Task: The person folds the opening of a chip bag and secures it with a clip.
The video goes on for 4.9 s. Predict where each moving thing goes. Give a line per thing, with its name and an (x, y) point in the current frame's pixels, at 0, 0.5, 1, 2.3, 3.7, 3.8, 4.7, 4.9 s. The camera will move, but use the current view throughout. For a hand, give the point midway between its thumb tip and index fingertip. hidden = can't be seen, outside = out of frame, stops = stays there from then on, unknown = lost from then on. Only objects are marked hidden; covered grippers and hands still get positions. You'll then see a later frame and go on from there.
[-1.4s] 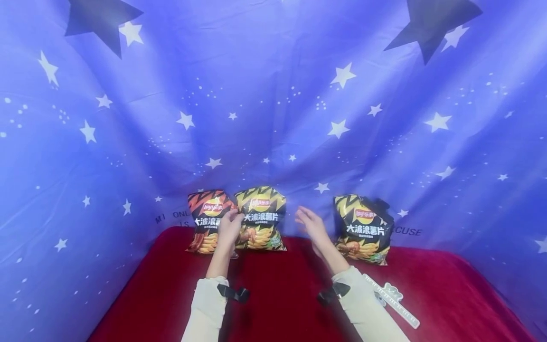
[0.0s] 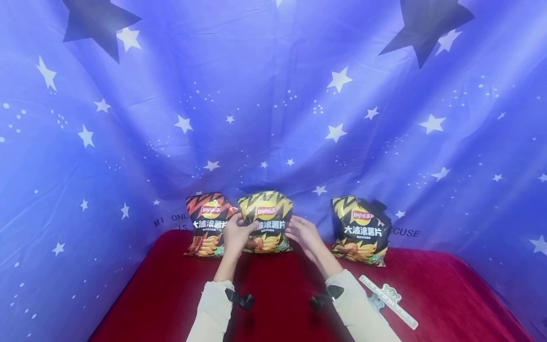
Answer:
yellow and black chip bag: (266, 222) (282, 214) (290, 235) (286, 251) stops
left hand: (259, 219) (274, 213) (277, 233) (271, 245) (302, 222) stops
right hand: (299, 220) (317, 210) (324, 235) (323, 254) (320, 244) stops

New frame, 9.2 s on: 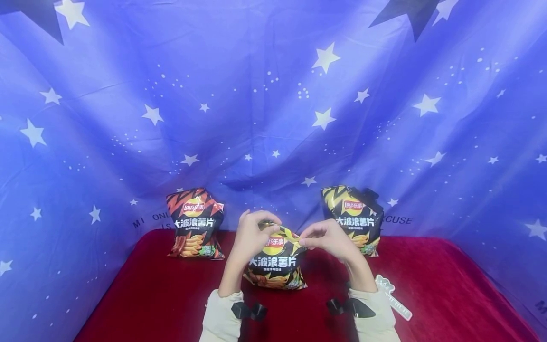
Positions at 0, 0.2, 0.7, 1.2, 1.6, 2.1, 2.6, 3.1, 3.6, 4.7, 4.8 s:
right hand: (307, 242) (307, 243) (306, 242) (308, 242) (307, 243) (306, 243) (305, 241) (305, 240) (319, 232) (390, 278) (392, 282)

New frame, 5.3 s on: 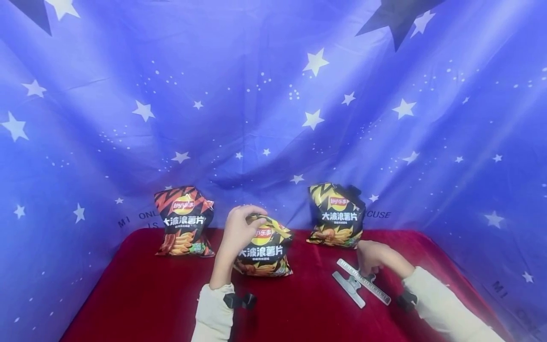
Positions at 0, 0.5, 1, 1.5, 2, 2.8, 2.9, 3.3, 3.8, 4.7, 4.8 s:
long translucent bag clip: (364, 280) (364, 282) (363, 282) (356, 257) (323, 217) (314, 204) (316, 203) (317, 201) (304, 210) (292, 214) (291, 215)
right hand: (377, 274) (380, 274) (376, 277) (368, 251) (336, 215) (328, 207) (329, 207) (334, 207) (319, 213) (302, 217) (301, 217)

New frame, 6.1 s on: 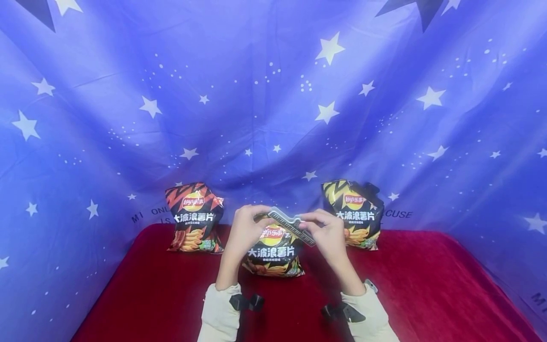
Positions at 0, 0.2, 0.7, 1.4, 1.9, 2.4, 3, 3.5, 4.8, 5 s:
yellow and black chip bag: (273, 247) (274, 247) (273, 247) (273, 247) (274, 247) (274, 247) (274, 246) (273, 244) (277, 235) (279, 232)
long translucent bag clip: (291, 225) (291, 226) (290, 226) (291, 226) (292, 226) (292, 226) (290, 223) (290, 222) (298, 216) (299, 212)
left hand: (282, 216) (281, 217) (282, 218) (285, 216) (285, 216) (286, 215) (285, 213) (257, 211) (263, 220) (264, 213)
right hand: (306, 221) (305, 221) (304, 221) (304, 224) (304, 224) (305, 223) (309, 234) (311, 239) (316, 232) (318, 228)

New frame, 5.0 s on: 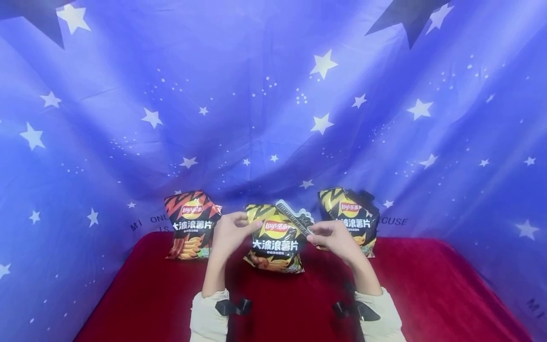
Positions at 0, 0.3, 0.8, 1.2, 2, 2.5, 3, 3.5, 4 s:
yellow and black chip bag: (276, 238) (279, 232) (282, 225) stops
long translucent bag clip: (296, 219) (298, 211) (302, 204) stops
left hand: (262, 220) (266, 213) (274, 206) (276, 204) (275, 213) (274, 213) (266, 210) (213, 198) (176, 206)
right hand: (315, 235) (317, 227) (322, 218) (321, 216) (316, 214) (315, 215) (315, 211) (292, 200) (262, 204)

